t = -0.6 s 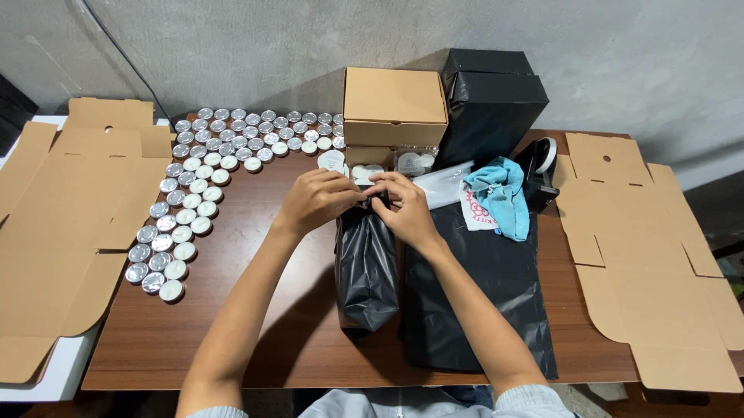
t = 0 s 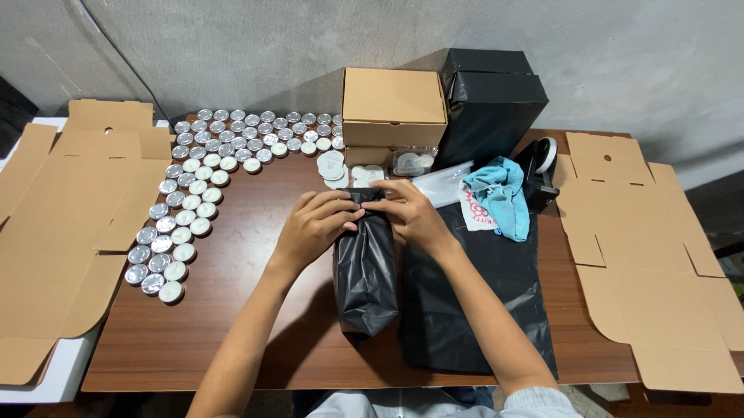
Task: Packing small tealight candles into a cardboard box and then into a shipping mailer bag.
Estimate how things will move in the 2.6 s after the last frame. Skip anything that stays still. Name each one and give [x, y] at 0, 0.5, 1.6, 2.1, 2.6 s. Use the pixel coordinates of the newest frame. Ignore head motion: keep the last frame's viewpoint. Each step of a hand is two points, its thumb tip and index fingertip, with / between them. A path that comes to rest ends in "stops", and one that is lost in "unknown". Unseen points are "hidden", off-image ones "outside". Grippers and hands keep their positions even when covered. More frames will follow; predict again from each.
left hand: [361, 223]/[357, 218] [355, 226]/[356, 219] [331, 225]/[359, 216] stops
right hand: [383, 204]/[363, 205] [381, 210]/[358, 211] [560, 187]/[559, 191] [545, 184]/[553, 196] [556, 169]/[564, 183]

